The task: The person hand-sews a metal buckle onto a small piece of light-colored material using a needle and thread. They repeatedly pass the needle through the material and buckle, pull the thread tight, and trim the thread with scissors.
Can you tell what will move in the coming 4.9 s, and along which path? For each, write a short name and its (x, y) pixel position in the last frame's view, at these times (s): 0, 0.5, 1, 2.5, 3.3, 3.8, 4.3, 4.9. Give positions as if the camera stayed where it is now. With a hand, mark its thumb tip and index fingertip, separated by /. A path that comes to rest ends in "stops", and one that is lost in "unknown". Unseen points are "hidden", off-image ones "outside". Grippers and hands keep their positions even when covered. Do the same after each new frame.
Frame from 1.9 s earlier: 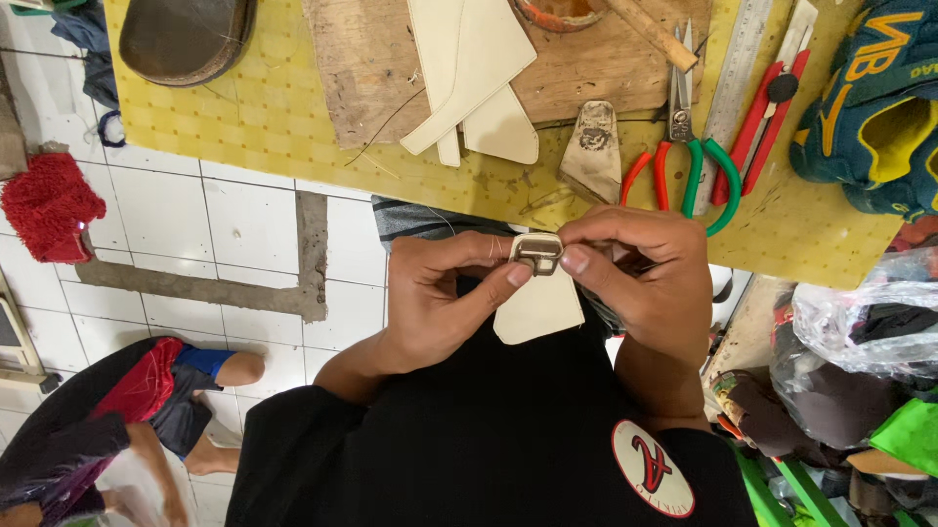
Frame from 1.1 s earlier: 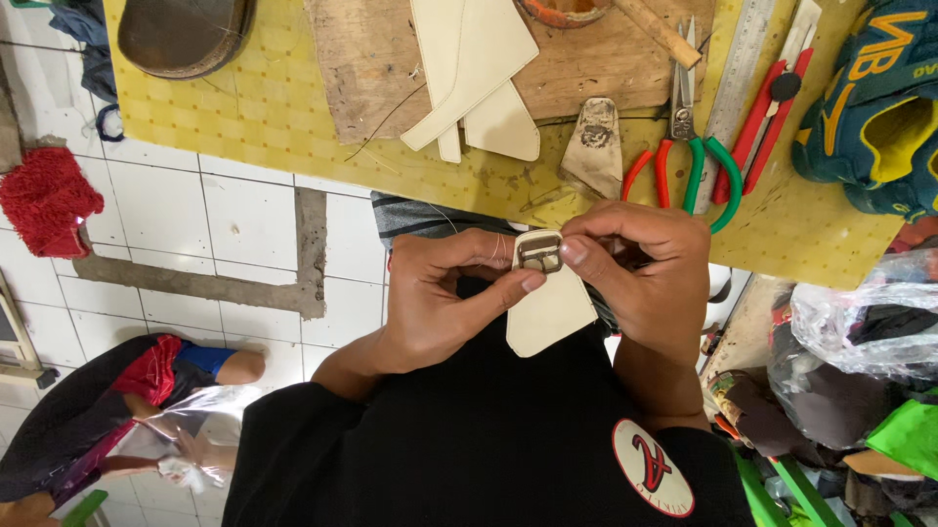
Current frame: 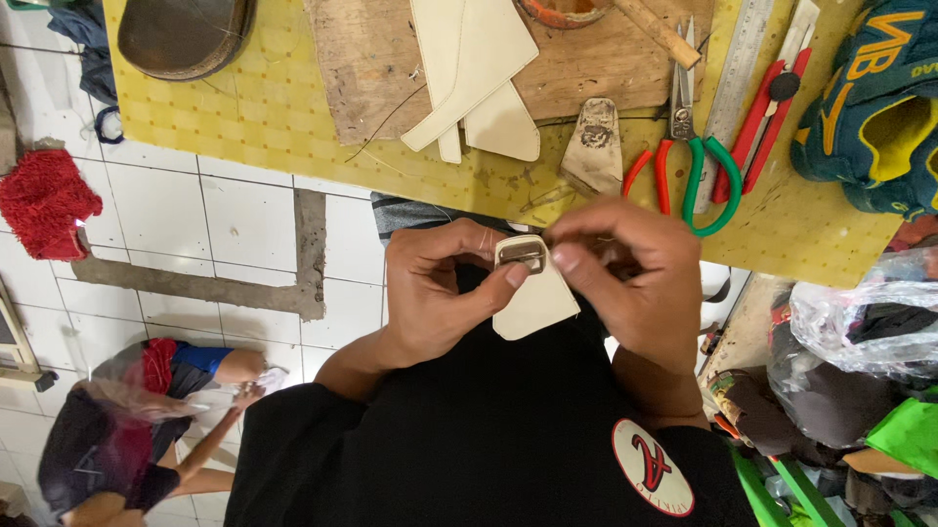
cream leather piece: (536, 297) (521, 281) (506, 289) (516, 271) (563, 278) (561, 247) (554, 246) (547, 269)
metal buckle: (522, 258) (493, 250) (488, 270) hidden hidden hidden hidden hidden
sewing awl: hidden (625, 315) (514, 280) hidden hidden hidden hidden hidden
left hand: (524, 264)/(515, 253) (495, 254)/(481, 252) (495, 272)/(475, 272) (521, 330)/(512, 293) (559, 331)/(551, 295) (525, 276)/(529, 276) (548, 250)/(547, 253) (536, 257)/(533, 269)
right hand: (550, 248)/(545, 241) (592, 275)/(606, 202) (530, 295)/(525, 275) (555, 308)/(535, 281) (565, 282)/(595, 278) (595, 249)/(601, 271) (578, 237)/(571, 259) (574, 248)/(570, 268)

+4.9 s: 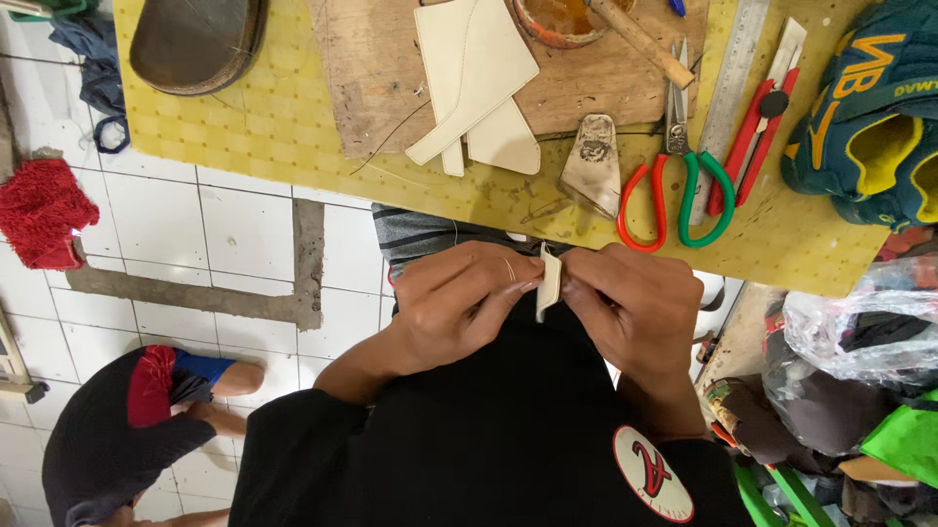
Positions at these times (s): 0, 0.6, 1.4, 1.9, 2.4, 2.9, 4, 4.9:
cream leather piece: (548, 281) (531, 256) (532, 252) (504, 221) (518, 223) (526, 217) (497, 202) (509, 216)
metal buckle: hidden (529, 266) (514, 252) (485, 229) (505, 235) (503, 237) (464, 221) (491, 238)
left hand: (537, 270)/(534, 281) (541, 281)/(523, 265) (509, 252)/(504, 257) (479, 236)/(470, 249) (494, 236)/(481, 257) (497, 239)/(483, 252) (459, 233)/(457, 244) (483, 242)/(473, 241)
right hand: (574, 261)/(569, 280) (552, 263)/(543, 270) (558, 292)/(553, 288) (580, 363)/(559, 315) (539, 241)/(530, 207) (553, 265)/(536, 234) (483, 282)/(458, 294) (565, 247)/(557, 193)

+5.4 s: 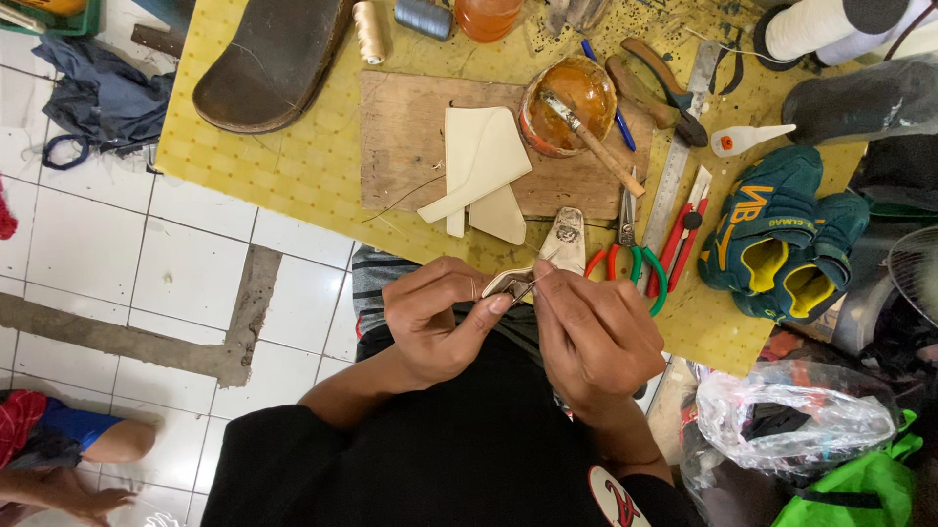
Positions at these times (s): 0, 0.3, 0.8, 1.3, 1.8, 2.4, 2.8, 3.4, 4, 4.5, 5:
cream leather piece: (516, 277) (527, 290) (532, 305) (530, 307) (534, 322) (536, 296) (550, 286) (536, 279) (520, 265) (545, 304) (545, 322)
metal buckle: (511, 287) (507, 292) (512, 302) (509, 305) (526, 328) (525, 303) (525, 301) (521, 294) (491, 283) (527, 316) (529, 341)
sewing awl: (525, 293) (557, 305) (609, 326) (601, 341) (602, 344) (558, 319) (608, 326) (540, 288) (593, 356) (545, 336) (618, 349)
left hand: (508, 290)/(501, 292) (502, 294)/(497, 292) (450, 259)/(449, 308) (445, 253)/(449, 245) (518, 321)/(527, 310) (519, 295)/(494, 312) (520, 291)/(501, 308) (516, 293)/(499, 308) (488, 275)/(467, 296) (528, 309)/(494, 321) (522, 341)/(516, 336)
right hand: (537, 264)/(529, 271) (530, 288)/(538, 297) (540, 299)/(549, 312) (547, 304)/(547, 309) (566, 316)/(568, 311) (568, 321)/(568, 321) (578, 311)/(577, 314) (553, 282)/(554, 279) (631, 373)/(616, 378) (556, 330)/(559, 330) (559, 338)/(548, 338)

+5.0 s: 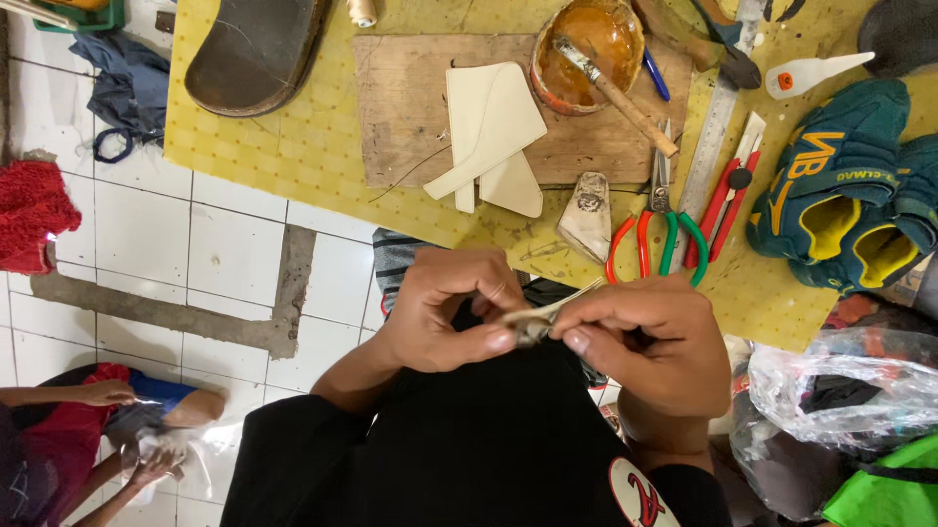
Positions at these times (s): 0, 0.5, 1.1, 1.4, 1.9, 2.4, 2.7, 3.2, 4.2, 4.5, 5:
cream leather piece: (548, 309) (538, 325) (526, 328) (527, 327) (531, 319) (535, 310) (580, 271) (564, 264) (562, 236) (558, 239) (552, 234)
metal buckle: (531, 331) (524, 346) (509, 338) (510, 334) (520, 329) (528, 326) hidden hidden (523, 235) (526, 247) hidden
sewing awl: (633, 338) (615, 359) (528, 343) (526, 338) (534, 333) (625, 347) (618, 357) (632, 326) (540, 250) (535, 256) (540, 274)
left hand: (519, 332)/(515, 325) (519, 319)/(507, 327) (494, 333)/(495, 318) (505, 322)/(495, 315) (514, 316)/(507, 310) (517, 319)/(521, 300) (527, 309)/(518, 289) (533, 271)/(531, 252) (524, 248)/(513, 227) (524, 262)/(506, 243) (532, 270)/(513, 260)
right hand: (565, 326)/(554, 325) (547, 348)/(538, 346) (539, 343)/(529, 335) (548, 333)/(533, 330) (551, 324)/(541, 322) (558, 315)/(550, 311) (559, 318)/(548, 305) (574, 296)/(558, 290) (566, 277)/(554, 250) (562, 278)/(551, 258) (566, 292)/(549, 268)

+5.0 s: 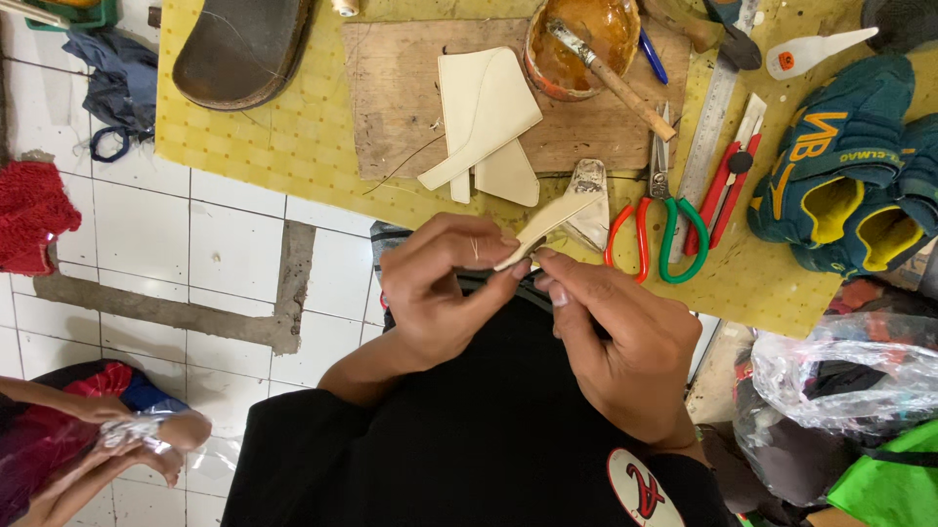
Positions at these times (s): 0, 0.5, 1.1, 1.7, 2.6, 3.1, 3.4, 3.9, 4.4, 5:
metal buckle: hidden hidden hidden hidden hidden (533, 260) (540, 251) hidden hidden (540, 240)
sewing awl: (536, 263) hidden hidden (638, 285) (617, 283) (593, 277) (604, 281) (625, 272) (609, 276) (624, 269)
left hand: (528, 260)/(509, 249) (530, 285)/(524, 302) (537, 293)/(530, 319) (532, 264)/(534, 249) (548, 264)/(544, 268) (545, 303)/(511, 276) (543, 256)/(505, 274) (514, 282)/(509, 302) (537, 244)/(525, 243) (537, 245)/(528, 238)
right hand: (563, 281)/(545, 257) (547, 293)/(528, 275) (554, 297)/(543, 289) (583, 268)/(587, 252) (567, 262)/(566, 265) (545, 247)/(535, 245) (574, 252)/(557, 263) (604, 255)/(594, 262) (578, 254)/(564, 263) (589, 241)/(580, 249)

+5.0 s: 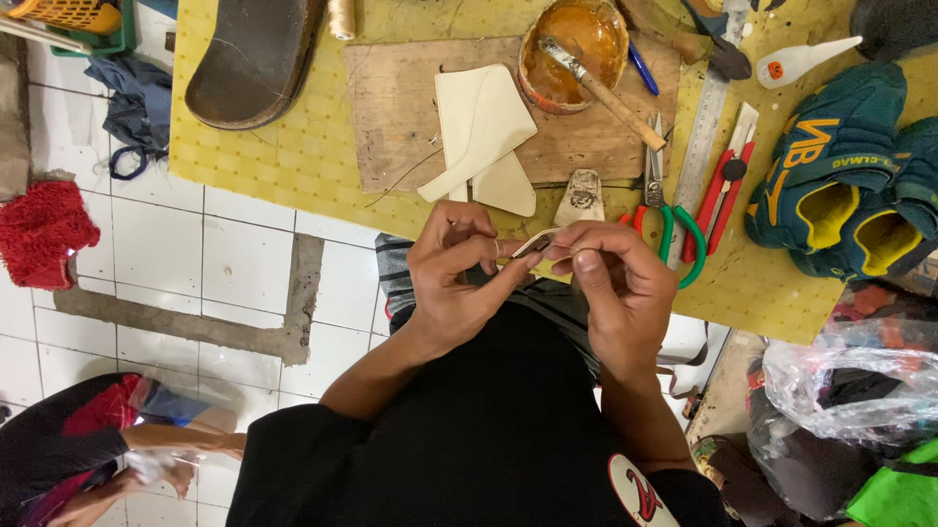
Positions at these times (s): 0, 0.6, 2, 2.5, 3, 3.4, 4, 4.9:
cream leather piece: (539, 239) (540, 238) (541, 256) (542, 226) (542, 255) (522, 220) (532, 205) (515, 199)
metal buckle: (533, 247) (522, 247) hidden (546, 254) (547, 271) (532, 256) (529, 261) (521, 252)
sewing awl: (616, 275) hidden (598, 312) (593, 312) (593, 313) (609, 293) (616, 297) (603, 264)
left hand: (531, 252)/(521, 246) (522, 248)/(512, 238) (447, 231)/(454, 268) (531, 255)/(531, 261) (539, 292)/(527, 269) (539, 272)/(502, 290) (535, 276)/(509, 290) (521, 267)/(504, 281)
right hand: (581, 248)/(573, 256) (539, 293)/(532, 270) (607, 266)/(594, 268) (582, 264)/(572, 265) (585, 269)/(589, 249) (560, 282)/(569, 265) (566, 288)/(563, 273) (574, 238)/(547, 252)

